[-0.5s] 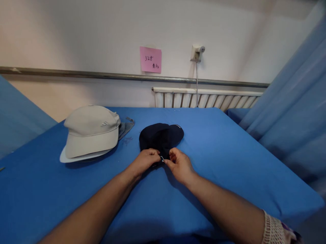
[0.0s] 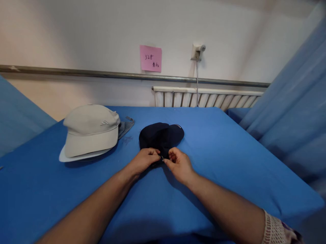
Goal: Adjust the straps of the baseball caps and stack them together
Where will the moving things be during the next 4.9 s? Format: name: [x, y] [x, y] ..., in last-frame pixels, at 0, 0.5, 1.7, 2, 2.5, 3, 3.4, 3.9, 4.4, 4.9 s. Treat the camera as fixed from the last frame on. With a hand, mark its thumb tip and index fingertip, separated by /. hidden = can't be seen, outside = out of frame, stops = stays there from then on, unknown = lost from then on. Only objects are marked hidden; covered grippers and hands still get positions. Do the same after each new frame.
left hand: [161, 158]/[155, 161] [164, 155]/[157, 160] [165, 163]/[166, 154] [164, 159]/[165, 158] [162, 162]/[162, 162] [165, 153]/[161, 161] [166, 153]/[162, 163] [164, 152]/[160, 161] [164, 155]/[160, 159] [161, 156]/[159, 158]
right hand: [165, 161]/[167, 157] [165, 160]/[167, 157] [167, 154]/[174, 153] [167, 153]/[174, 150] [167, 153]/[165, 155] [167, 154]/[168, 154] [167, 158]/[166, 160] [167, 154]/[170, 154] [170, 157]/[168, 149] [171, 154]/[166, 150]

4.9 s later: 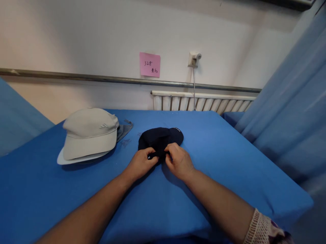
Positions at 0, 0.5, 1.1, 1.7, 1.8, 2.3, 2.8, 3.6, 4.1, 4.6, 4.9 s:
navy baseball cap: [160, 141] [161, 144] [160, 143] [163, 145] [164, 146] [163, 144] [162, 144] [164, 149] [164, 150] [160, 150] [160, 152]
left hand: [159, 158]/[157, 160] [161, 161]/[161, 164] [158, 160]/[159, 159] [145, 156]/[151, 155] [143, 151]/[147, 150] [147, 157]/[151, 149] [148, 152]/[147, 152] [152, 155]/[148, 159] [152, 161]/[155, 158] [146, 145]/[144, 145] [146, 151]/[144, 150]
right hand: [169, 156]/[164, 153] [166, 157]/[165, 161] [169, 163]/[167, 161] [179, 160]/[175, 160] [176, 157]/[172, 158] [160, 160]/[165, 158] [164, 157]/[163, 155] [168, 155]/[174, 157] [168, 161]/[172, 163] [174, 146]/[176, 154] [171, 156]/[170, 154]

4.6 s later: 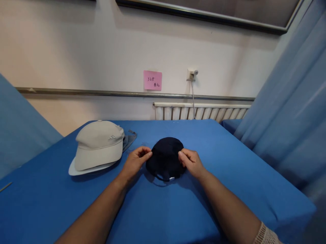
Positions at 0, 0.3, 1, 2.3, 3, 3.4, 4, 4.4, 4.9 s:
navy baseball cap: [166, 158] [165, 160] [166, 161] [171, 164] [165, 162] [165, 161] [165, 162] [164, 160] [156, 170]
left hand: [153, 154]/[151, 154] [153, 159]/[151, 158] [150, 159]/[147, 159] [160, 168]/[156, 171] [151, 167]/[149, 170] [152, 168]/[150, 170] [150, 166]/[148, 168] [149, 159]/[148, 157] [152, 157]/[152, 152]
right hand: [178, 154]/[181, 162] [176, 164]/[174, 162] [181, 157]/[181, 158] [178, 151]/[177, 152] [174, 168]/[173, 168] [169, 171]/[170, 165] [177, 162]/[175, 163] [178, 157]/[178, 158] [166, 179]/[165, 180]

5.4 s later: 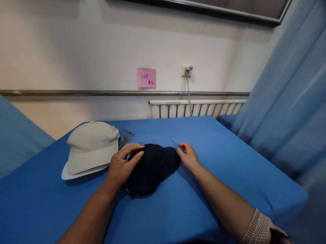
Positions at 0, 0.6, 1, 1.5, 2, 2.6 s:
left hand: [143, 153]/[144, 148] [140, 151]/[142, 146] [143, 153]/[145, 148] [138, 150]/[140, 145] [131, 147]/[132, 143] [138, 151]/[138, 146]
right hand: [178, 149]/[178, 146] [172, 164]/[172, 165] [175, 151]/[176, 154] [174, 157]/[179, 162] unknown

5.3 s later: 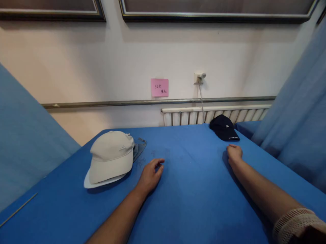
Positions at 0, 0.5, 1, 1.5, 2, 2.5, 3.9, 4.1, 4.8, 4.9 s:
beige baseball cap: [112, 156] [112, 154] [117, 153] [145, 146] [125, 145] [167, 176] [187, 157] [185, 156] [185, 153] [184, 153]
white CK logo baseball cap: hidden hidden hidden [116, 153] [147, 145] [135, 150] stops
left hand: [162, 166]/[165, 161] [114, 155]/[89, 157] [120, 156]/[93, 150] [127, 153]/[121, 148] [108, 156]/[103, 154] [151, 168]/[150, 161] [178, 171]/[176, 158] [169, 163]/[167, 155] [185, 177]/[185, 180] [181, 174]/[179, 177]
right hand: [225, 146]/[227, 143] [180, 178]/[176, 172] [180, 178]/[176, 175] [180, 173]/[179, 170] [181, 175]/[179, 173] [196, 151]/[184, 160] [196, 150]/[194, 152] [195, 151]/[196, 153] [195, 162]/[196, 162] [191, 167]/[192, 167]

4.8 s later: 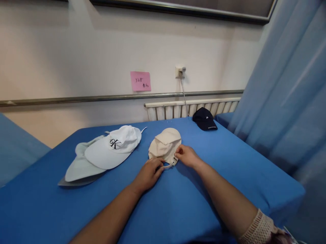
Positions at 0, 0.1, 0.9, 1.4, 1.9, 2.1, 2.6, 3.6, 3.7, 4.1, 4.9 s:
beige baseball cap: [165, 146] [164, 145] [164, 146] [161, 147] stops
left hand: [165, 168]/[165, 171] [160, 166]/[160, 169] [157, 162]/[157, 160] [159, 163]/[161, 168] [158, 164]/[159, 169] stops
right hand: [175, 154]/[177, 154] [172, 158]/[172, 158] [173, 168]/[168, 166] [170, 164]/[168, 161] [167, 165]/[166, 163] stops

